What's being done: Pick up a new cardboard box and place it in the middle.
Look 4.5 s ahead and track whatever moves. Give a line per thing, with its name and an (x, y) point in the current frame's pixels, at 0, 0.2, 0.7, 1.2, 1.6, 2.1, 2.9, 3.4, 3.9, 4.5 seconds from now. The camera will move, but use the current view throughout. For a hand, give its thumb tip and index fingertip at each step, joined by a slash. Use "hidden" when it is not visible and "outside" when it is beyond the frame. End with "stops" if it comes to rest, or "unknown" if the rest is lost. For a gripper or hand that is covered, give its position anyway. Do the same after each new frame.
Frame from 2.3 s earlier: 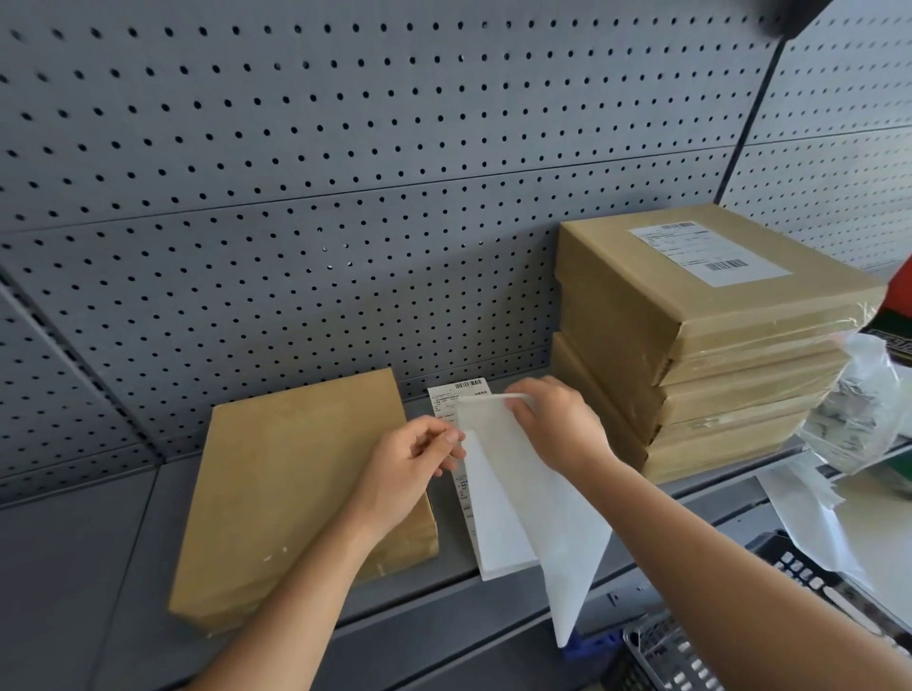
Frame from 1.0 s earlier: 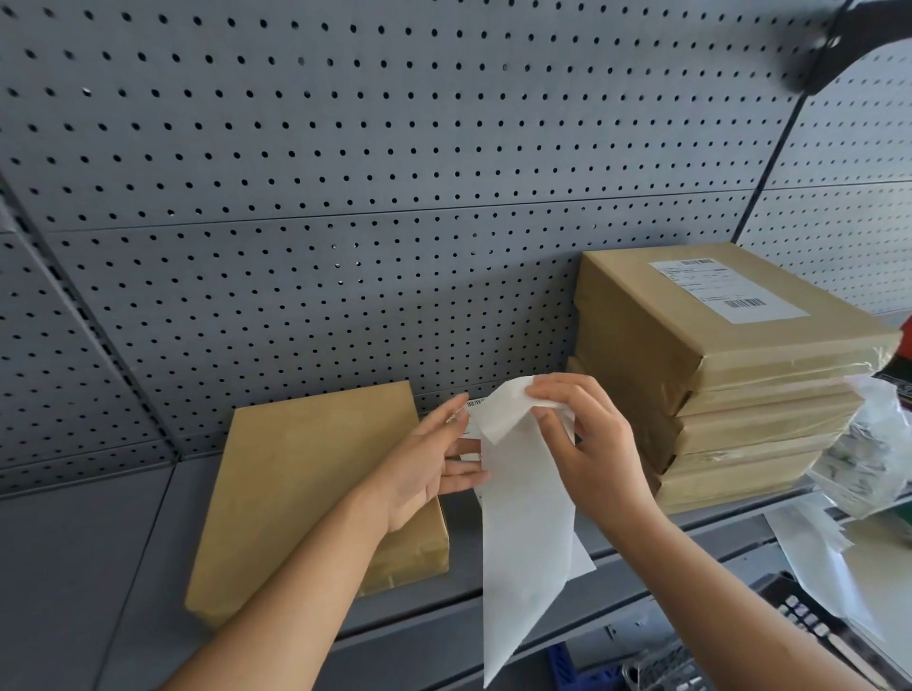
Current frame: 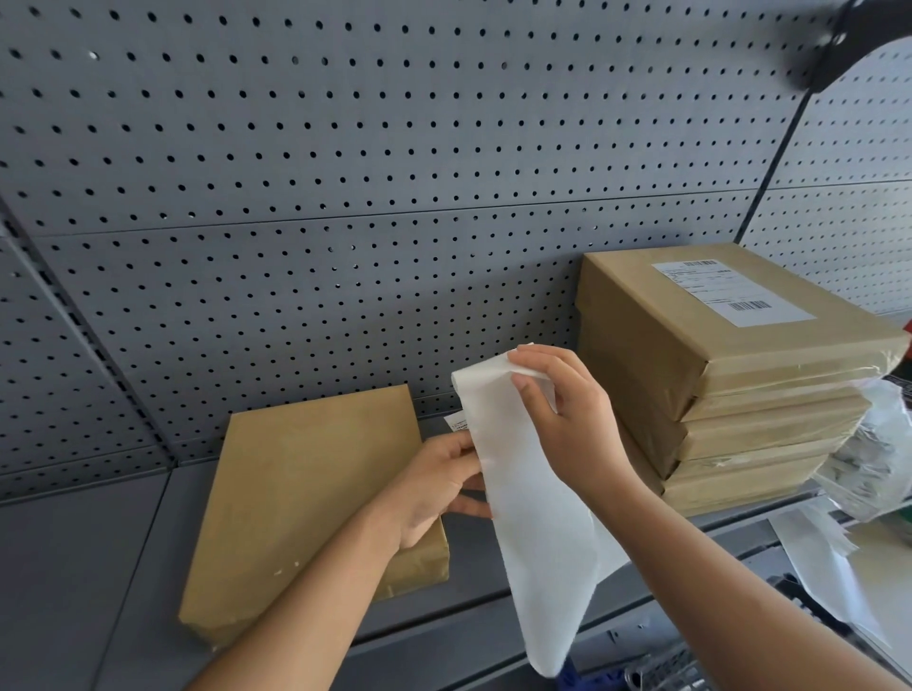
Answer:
white barcode shipping label: hidden hidden hidden (499, 441) (495, 453) (499, 468) (500, 480) (498, 483) (494, 483) (500, 477)
long white label backing strip: (539, 510) (530, 510) (529, 522) (516, 537) (512, 547) (516, 559) (528, 563) (524, 565) (512, 556) (497, 562)
left hand: (502, 451)/(518, 444) (478, 433)/(493, 428) (446, 425)/(452, 414) (455, 433)/(468, 433) (443, 416)/(436, 409) (466, 434)/(452, 393) (451, 429)/(460, 398) (456, 422)/(459, 414) (461, 426)/(450, 417) (457, 422)/(453, 419)
right hand: (524, 377)/(513, 359) (537, 383)/(524, 366) (594, 442)/(546, 433) (535, 415)/(535, 405) (530, 437)/(530, 396) (531, 443)/(529, 400) (488, 427)/(470, 415) (483, 422)/(469, 420) (478, 424)/(469, 423) (516, 423)/(506, 425)

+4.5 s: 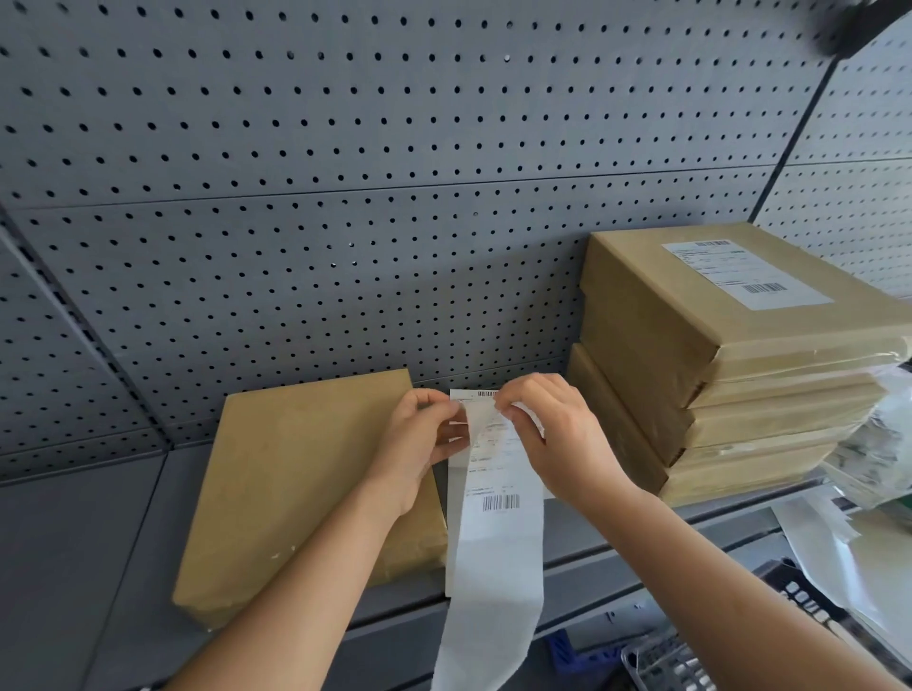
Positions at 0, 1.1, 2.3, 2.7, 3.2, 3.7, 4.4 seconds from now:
white barcode shipping label: (500, 463) (487, 442) (541, 374) (497, 381) (427, 367) (365, 373) (315, 430)
long white label backing strip: (496, 549) (472, 544) (534, 531) (536, 535) (505, 500) stops
left hand: (457, 406)/(452, 403) (470, 426)/(479, 418) (488, 474)/(499, 487) (462, 428)/(482, 441) (342, 348)/(387, 368) (322, 383)/(326, 383) (269, 430)/(280, 435)
right hand: (517, 408)/(506, 411) (546, 381)/(534, 385) (583, 279)/(564, 269) (540, 299)/(520, 291) (471, 306)/(447, 302) (396, 307)/(387, 261) (359, 421)/(364, 400)

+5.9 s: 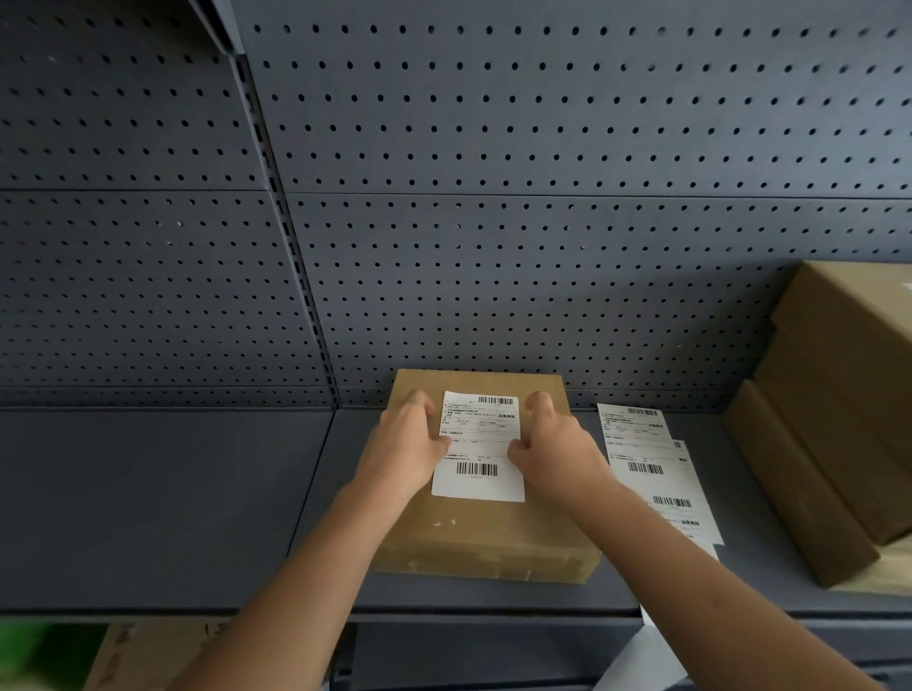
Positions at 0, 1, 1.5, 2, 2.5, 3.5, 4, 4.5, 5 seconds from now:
flat brown cardboard box: (480, 474) (480, 474) (480, 474) (480, 474) (480, 474) (607, 391) outside outside outside
white barcode shipping label: (479, 446) (479, 446) (478, 446) (478, 446) (478, 446) (601, 345) outside outside outside
left hand: (446, 432)/(435, 407) (448, 424)/(443, 385) (456, 470)/(454, 421) (475, 515)/(473, 455) (395, 503)/(383, 450) (486, 406)/(509, 396) (866, 250)/(865, 254) outside outside
right hand: (525, 438)/(529, 414) (520, 424)/(532, 391) (496, 467)/(504, 426) (488, 515)/(487, 460) (555, 521)/(564, 467) (747, 399)/(737, 380) outside outside outside

